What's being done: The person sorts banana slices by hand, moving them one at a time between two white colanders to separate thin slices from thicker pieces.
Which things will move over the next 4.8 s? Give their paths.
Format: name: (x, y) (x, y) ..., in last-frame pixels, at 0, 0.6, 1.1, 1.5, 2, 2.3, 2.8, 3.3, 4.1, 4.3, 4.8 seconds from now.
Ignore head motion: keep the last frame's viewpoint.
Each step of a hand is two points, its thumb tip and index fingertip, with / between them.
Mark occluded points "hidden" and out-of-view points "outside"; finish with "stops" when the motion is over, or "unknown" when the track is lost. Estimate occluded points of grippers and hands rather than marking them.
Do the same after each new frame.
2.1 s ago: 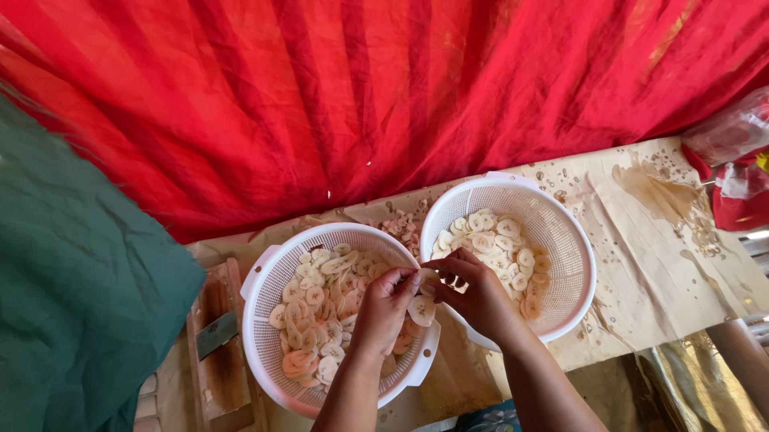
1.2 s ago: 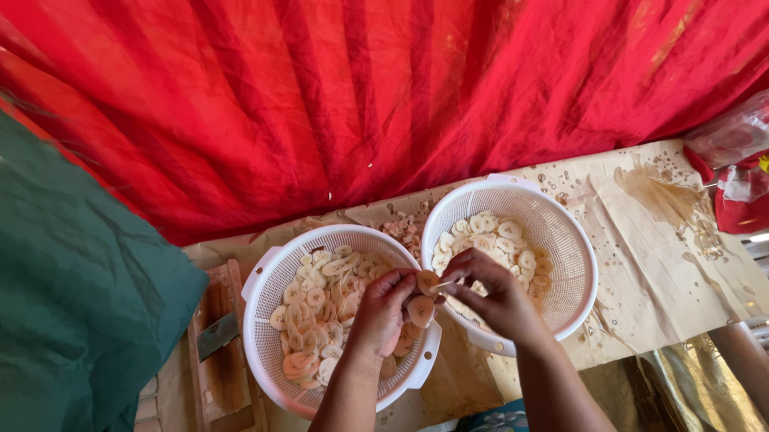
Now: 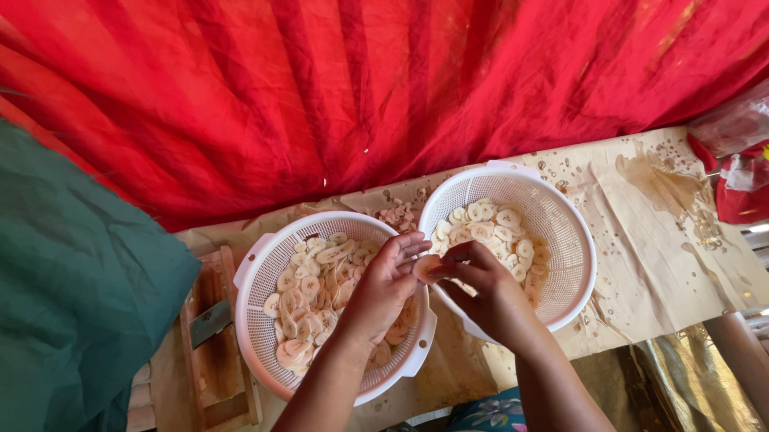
bunch of banana slices: hidden hidden (366, 321) (386, 263) (375, 259) (393, 272) (406, 274) (417, 278) (417, 277) (415, 277) (406, 267)
left hand: (420, 270)/(426, 236) (372, 343)/(373, 311) (368, 329)/(372, 310) (372, 263)/(385, 251) (370, 259)/(380, 247) (393, 269)/(405, 262) (388, 270)/(408, 259) (399, 275)/(417, 258) (406, 274)/(410, 272) (408, 273)/(414, 270) (396, 273)/(397, 247)
right hand: (438, 288)/(432, 273) (497, 243)/(499, 242) (471, 257)/(471, 251) (405, 274)/(404, 243) (446, 255)/(441, 252) (449, 253)/(448, 240) (470, 240)/(471, 236) (420, 293)/(418, 264) (466, 260)/(458, 247) (425, 289)/(422, 267) (486, 242)/(484, 225)

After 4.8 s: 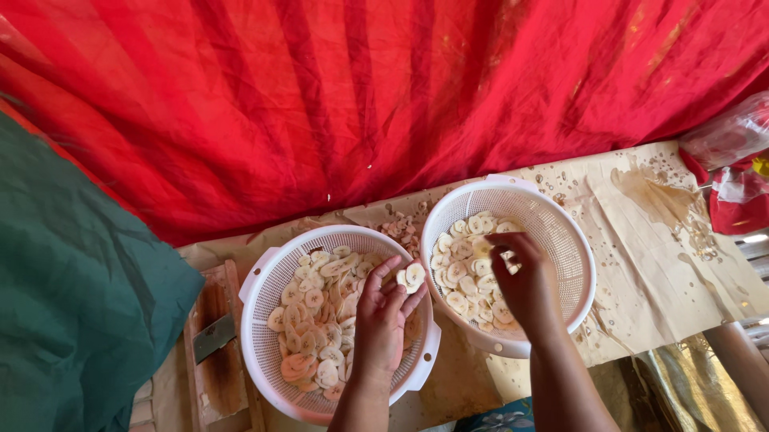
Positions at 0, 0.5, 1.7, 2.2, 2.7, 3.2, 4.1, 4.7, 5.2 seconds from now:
bunch of banana slices: (411, 277) (417, 279) (433, 284) (471, 273) hidden hidden hidden hidden hidden
bunch of banana slices: hidden hidden hidden hidden hidden hidden (396, 284) (406, 279) (416, 265)
left hand: (401, 283)/(401, 259) (411, 280)/(405, 261) (427, 288)/(424, 286) (446, 280)/(451, 276) (399, 313)/(393, 295) (413, 326)/(411, 306) (390, 296)/(404, 265) (395, 293)/(409, 263) (406, 270)/(414, 247)
right hand: (489, 252)/(486, 236) (440, 287)/(443, 279) (493, 246)/(493, 237) (476, 277)/(472, 265) (524, 246)/(526, 258) (514, 252)/(516, 248) (400, 300)/(395, 276) (413, 300)/(410, 286) (467, 250)/(466, 230)

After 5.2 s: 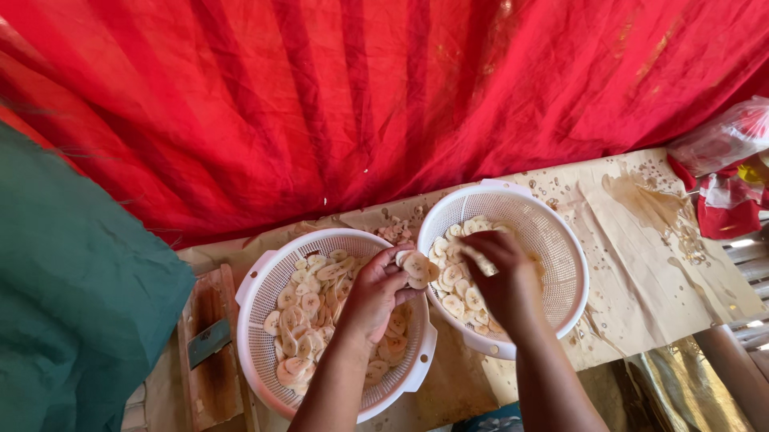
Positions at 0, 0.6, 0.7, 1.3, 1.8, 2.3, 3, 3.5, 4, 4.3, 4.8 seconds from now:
bunch of banana slices: (417, 268) (419, 272) (414, 272) (410, 258) (420, 261) (416, 265) (413, 262) (418, 264) (422, 263) (428, 262) (489, 241)
left hand: (406, 272)/(414, 249) (413, 280)/(417, 255) (409, 276)/(414, 254) (391, 257)/(404, 244) (403, 263)/(414, 246) (409, 262)/(419, 251) (404, 262)/(411, 250) (402, 261)/(416, 257) (408, 264)/(418, 261) (414, 259)/(421, 255) (337, 277)/(342, 266)
right hand: (468, 253)/(467, 233) (446, 266)/(438, 248) (476, 252)/(463, 237) (437, 280)/(438, 269) (450, 265)/(450, 243) (426, 275)/(420, 257) (435, 286)/(424, 271) (450, 272)/(450, 255) (447, 268)/(442, 255) (458, 263)/(454, 250) (491, 246)/(497, 226)

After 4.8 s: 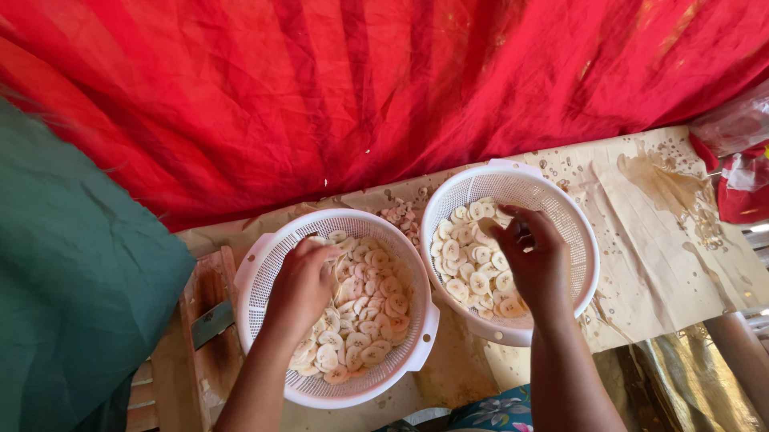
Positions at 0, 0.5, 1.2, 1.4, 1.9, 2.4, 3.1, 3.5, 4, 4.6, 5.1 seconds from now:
bunch of banana slices: hidden hidden (370, 261) (382, 263) (412, 276) (411, 279) (404, 277) (412, 285) (419, 296) (418, 281) (416, 286)
left hand: (332, 264)/(338, 253) (331, 300)/(329, 280) (367, 264)/(373, 251) (395, 274)/(397, 251) (406, 279)/(413, 260) (405, 274)/(419, 251) (395, 281)/(410, 243) (409, 278)/(421, 250) (414, 277)/(426, 248) (405, 275)/(405, 232) (401, 273)/(397, 231)
right hand: (492, 231)/(498, 211) (489, 233)/(487, 216) (405, 287)/(398, 257) (410, 281)/(400, 264) (440, 257)/(432, 255) (439, 263)/(429, 259) (411, 289)/(405, 271) (420, 282)/(414, 267) (451, 251)/(452, 242) (448, 269)/(447, 253) (410, 299)/(411, 275)

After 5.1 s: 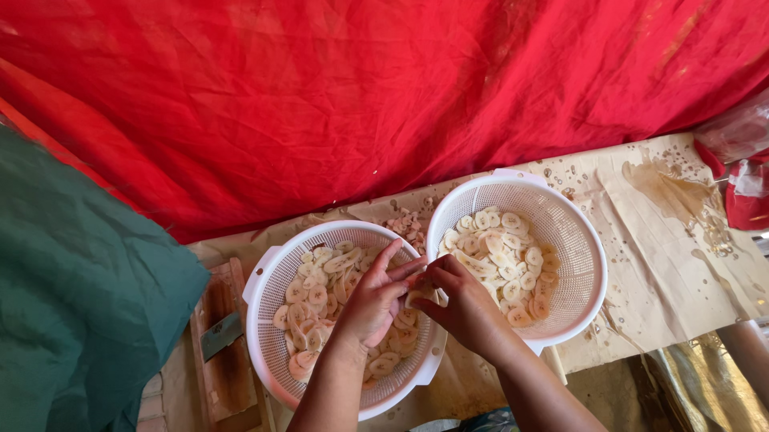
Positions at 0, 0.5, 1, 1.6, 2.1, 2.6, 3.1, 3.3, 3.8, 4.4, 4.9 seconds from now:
bunch of banana slices: (421, 294) (412, 277) (427, 278) (454, 258) hidden hidden hidden hidden hidden hidden hidden
bunch of banana slices: hidden hidden hidden hidden hidden hidden (403, 296) (380, 297) (385, 316) (386, 296) (384, 286)
left hand: (406, 281)/(402, 240) (401, 282)/(395, 235) (419, 280)/(416, 274) (456, 265)/(447, 263) (384, 315)/(371, 298) (414, 335)/(389, 305) (416, 309)/(412, 290) (384, 288)/(386, 272) (368, 285)/(389, 288) (373, 275)/(393, 280) (357, 264)/(385, 260)
right hand: (415, 306)/(416, 283) (479, 263)/(472, 246) (442, 277)/(436, 268) (476, 264)/(471, 245) (520, 248)/(512, 250) (482, 262)/(480, 257) (454, 274)/(452, 270) (423, 293)/(416, 275) (391, 312)/(387, 281) (397, 296)/(394, 278) (461, 258)/(463, 254)

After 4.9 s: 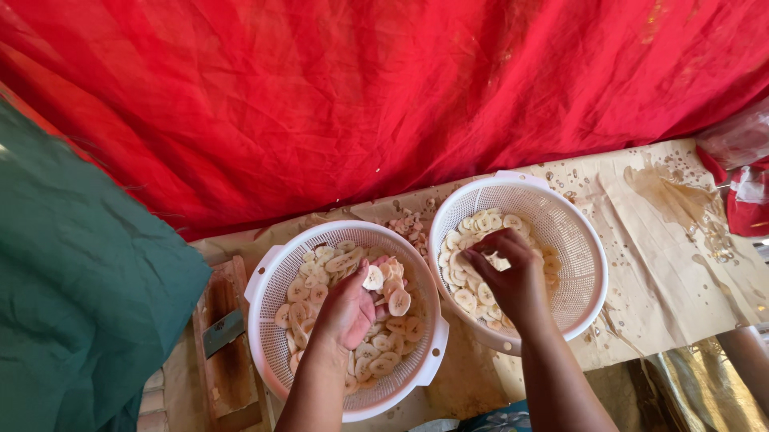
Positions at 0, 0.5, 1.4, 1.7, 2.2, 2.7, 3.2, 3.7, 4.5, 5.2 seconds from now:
bunch of banana slices: (388, 283) (389, 274) (395, 268) (401, 273) (406, 288) (415, 282) (410, 279) (402, 277) (404, 275) (408, 280)
left hand: (362, 261)/(389, 258) (390, 282)/(384, 249) (399, 284)/(391, 250) (403, 284)/(398, 252) (413, 291)/(416, 263) (413, 290)/(417, 261) (414, 285)/(411, 258) (415, 285)/(403, 254) (410, 283)/(399, 253) (423, 288)/(407, 254)
right hand: (466, 257)/(468, 253) (417, 293)/(416, 279) (422, 288)/(417, 276) (463, 253)/(460, 253) (418, 291)/(411, 269) (433, 271)/(430, 262) (445, 264)/(432, 269) (431, 275)/(423, 270) (473, 256)/(465, 239) (482, 246)/(479, 237)

